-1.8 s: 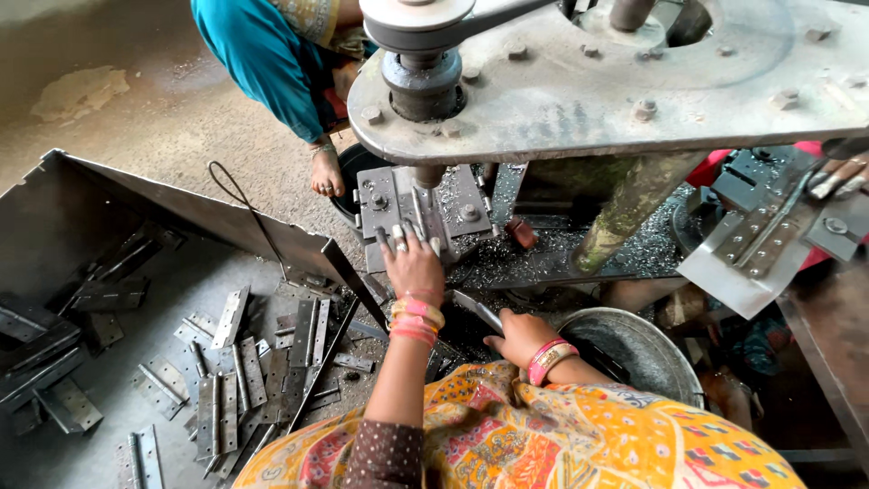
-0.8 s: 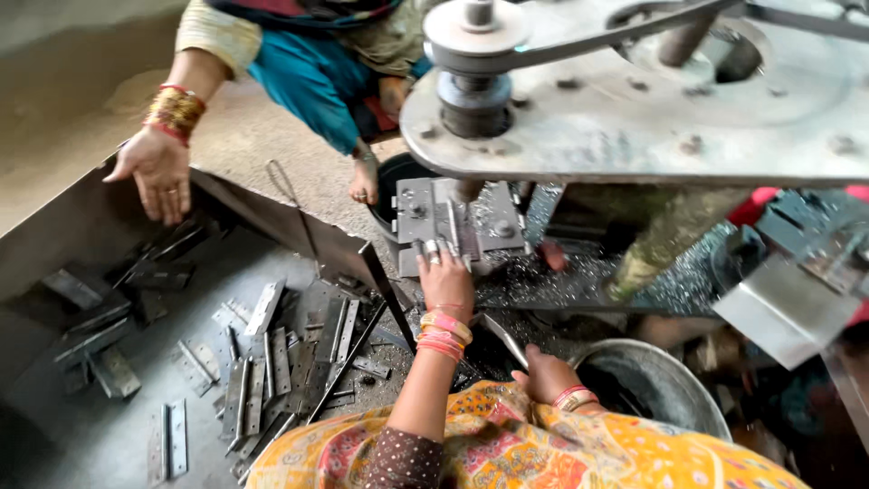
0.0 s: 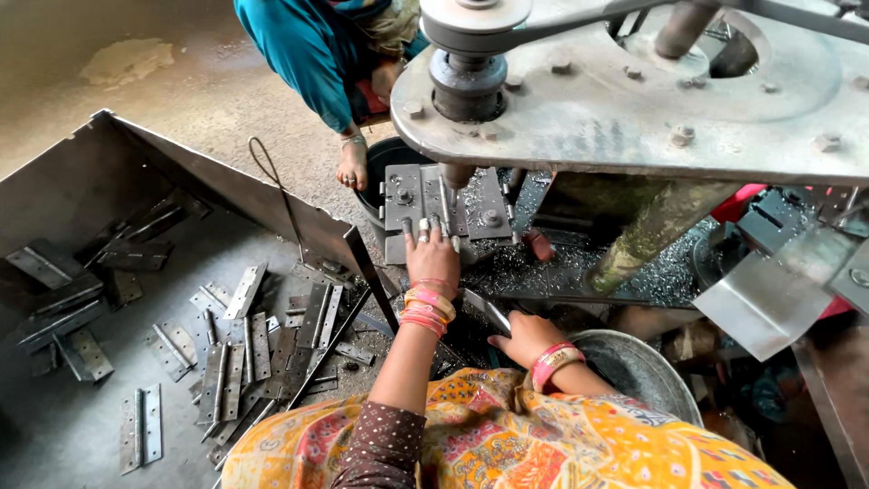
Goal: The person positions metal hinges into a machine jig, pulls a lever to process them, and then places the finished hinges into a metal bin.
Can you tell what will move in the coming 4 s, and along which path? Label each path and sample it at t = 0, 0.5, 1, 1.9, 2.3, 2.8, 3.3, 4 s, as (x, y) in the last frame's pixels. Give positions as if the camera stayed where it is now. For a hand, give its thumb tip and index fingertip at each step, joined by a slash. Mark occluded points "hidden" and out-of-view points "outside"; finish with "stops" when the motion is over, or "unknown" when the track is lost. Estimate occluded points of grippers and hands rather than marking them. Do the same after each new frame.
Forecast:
steel hinge: (443, 202) (444, 198) (443, 198) (443, 191) (435, 190) (437, 206) (455, 244) (411, 231)
left hand: (449, 244)/(445, 243) (445, 240)/(444, 239) (445, 239)/(441, 236) (439, 218)/(437, 217) (433, 222)/(431, 224) (444, 246)/(437, 245) (450, 286)/(443, 257) (436, 238)/(434, 218)
right hand: (494, 343)/(515, 331) (499, 344)/(519, 332) (498, 344)/(517, 334) (502, 350)/(518, 342) (496, 347)/(512, 339) (499, 335)/(512, 319) (508, 321)/(520, 299) (505, 328)/(514, 307)

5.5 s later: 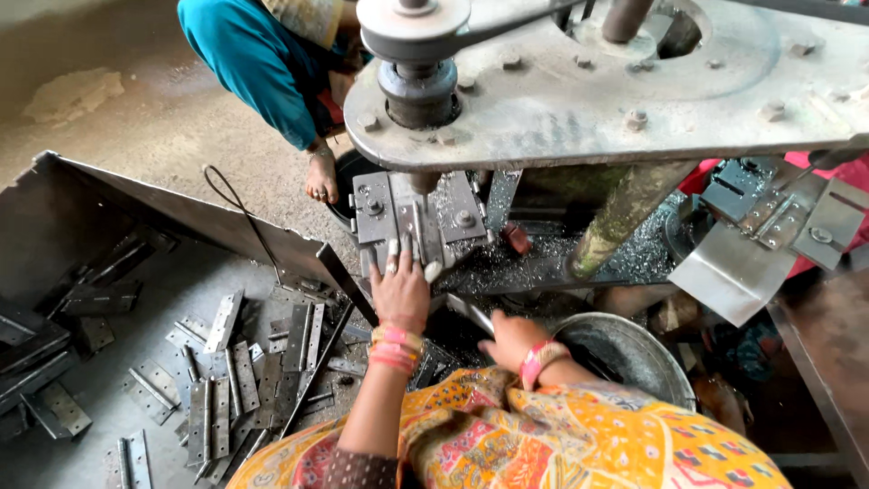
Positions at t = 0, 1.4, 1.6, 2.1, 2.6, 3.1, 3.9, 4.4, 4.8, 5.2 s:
bent metal lever handle: (471, 312) (469, 313) (476, 328) (479, 329) (479, 321) (477, 325) (468, 323) stops
steel hinge: (417, 234) (410, 205) stops
steel hinge: (306, 336) (306, 336) (306, 336) (306, 336) (310, 326) (300, 332) (268, 336) (387, 255) (391, 253) (423, 247)
left hand: (417, 275)/(414, 266) (416, 248)/(415, 243) (421, 247)/(414, 240) (415, 229)/(411, 226) (324, 332)/(303, 322) (302, 347)/(300, 348) (257, 352)/(261, 351) (381, 290)/(376, 262) (398, 288)/(373, 261) (436, 272)/(419, 260)

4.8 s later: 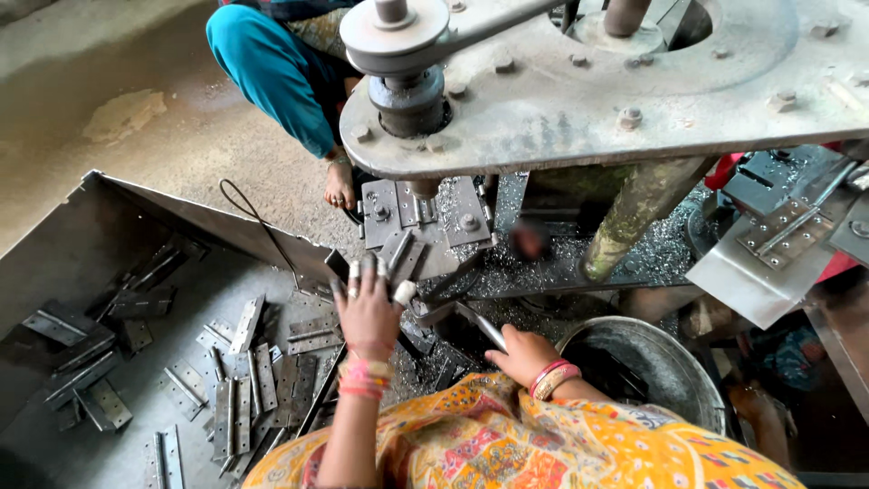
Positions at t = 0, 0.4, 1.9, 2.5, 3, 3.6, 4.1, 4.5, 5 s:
steel hinge: (399, 255) (431, 250) (421, 212) (420, 207) (422, 203) (416, 202) (420, 202) (436, 274) (399, 242)
left hand: (407, 290)/(383, 264) (445, 274)/(429, 263) (433, 262)/(426, 251) (429, 253)/(425, 246) (423, 227)/(424, 224) (415, 236)/(414, 229) (415, 234)/(415, 226) (431, 300)/(424, 287) (411, 268)/(408, 261)
right hand: (488, 353)/(508, 342) (488, 352)/(511, 340) (502, 359)/(518, 349) (500, 362)/(517, 349) (497, 359)/(514, 347) (489, 347)/(509, 338) (487, 341)/(505, 330) (485, 316)/(501, 284) (486, 325)/(498, 292)

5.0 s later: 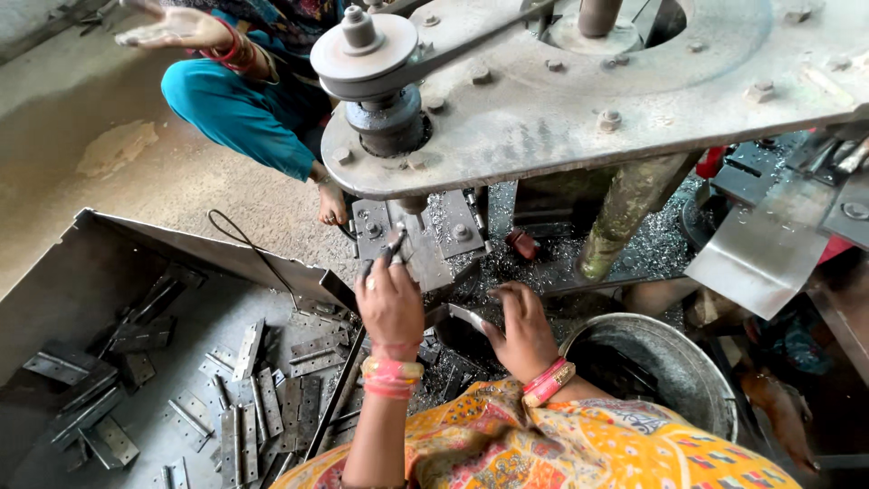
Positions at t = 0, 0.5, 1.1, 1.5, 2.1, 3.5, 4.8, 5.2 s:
bent metal lever handle: (467, 316) (469, 313) (481, 311) (486, 323) (490, 330) (477, 309) stops
steel hinge: (390, 249) (393, 257) (420, 235) (417, 238) (418, 242) (414, 214) (407, 206) (406, 204)
left hand: (405, 273)/(401, 267) (407, 284)/(377, 260) (438, 263)/(422, 251) (435, 270)/(419, 257) (431, 280)/(421, 265) (423, 248)/(419, 242) (416, 239)/(412, 237) (409, 238)/(410, 236)
right hand: (485, 325)/(495, 291) (488, 318)/(494, 292) (496, 330)/(503, 303) (502, 352)/(518, 337) (504, 355)/(518, 344) (491, 344)/(509, 332) stops

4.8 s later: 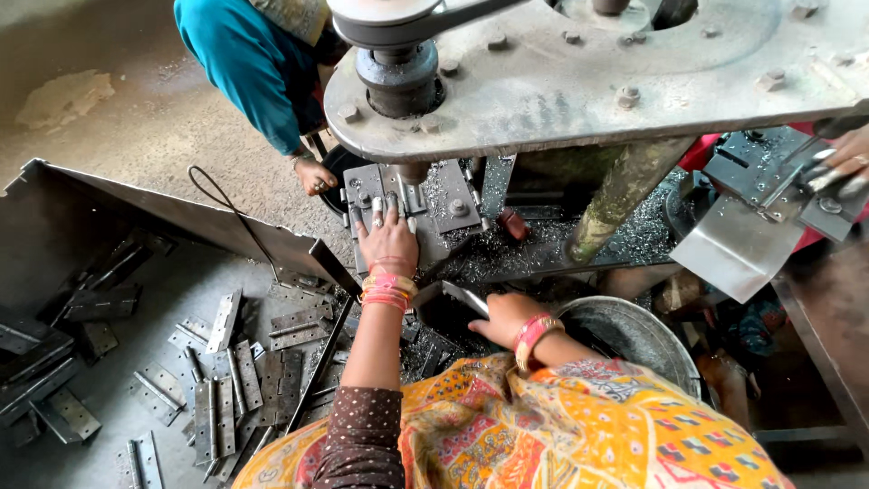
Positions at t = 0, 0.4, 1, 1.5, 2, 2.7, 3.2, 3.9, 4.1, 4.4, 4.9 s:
bent metal lever handle: (466, 297) (465, 304) (464, 305) (483, 320) (488, 305) (471, 308) (466, 309) (474, 314) (469, 315) (478, 325) (469, 304)
steel hinge: (215, 417) (215, 417) (215, 417) (215, 417) (214, 428) (242, 331) (394, 244) (418, 224) (415, 228) (418, 227) (412, 218)
left hand: (409, 226)/(403, 225) (401, 225)/(400, 224) (404, 224)/(402, 225) (413, 237)/(411, 226) (260, 355)/(212, 365) (259, 340)/(234, 326) (410, 267)/(379, 247) (429, 260)/(410, 242) (427, 256)/(410, 245) (424, 258)/(412, 242) (416, 255)/(410, 245)
right hand: (476, 330)/(496, 318) (477, 334)/(494, 323) (473, 338)/(492, 328) (496, 351)/(512, 345) (497, 328)/(518, 318) (483, 336)/(501, 325) (475, 337)/(494, 324) (487, 349)/(504, 338) (481, 344)/(497, 329) (488, 346)/(502, 335) (480, 336)/(499, 324)

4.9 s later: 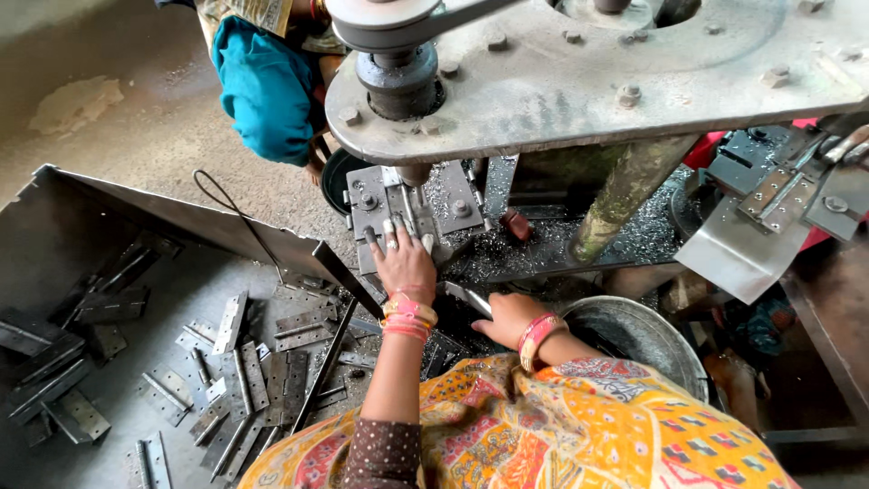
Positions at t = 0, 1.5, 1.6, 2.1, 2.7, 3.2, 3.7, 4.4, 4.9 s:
bent metal lever handle: (468, 297) (475, 319) (473, 310) (463, 305) (464, 300) (475, 320) (470, 300) (478, 320) (473, 315)
steel hinge: (409, 212) (406, 192) (407, 193) (434, 267) (397, 240) (410, 230) (406, 206) (406, 205) (403, 195)
left hand: (416, 249)/(410, 240) (406, 225)/(404, 219) (411, 227)/(405, 222) (419, 290)/(417, 280) (407, 277)/(376, 251) (421, 266)/(407, 247) (416, 238)/(407, 228) (415, 240)/(410, 232) (408, 228)/(403, 226)
right hand: (480, 330)/(498, 317) (487, 349)/(504, 337) (481, 333)/(500, 320) (471, 305)/(495, 273) (468, 314)/(490, 283) (483, 344)/(499, 321) (484, 333)/(500, 316) (486, 341)/(502, 330) (484, 346)/(500, 335)

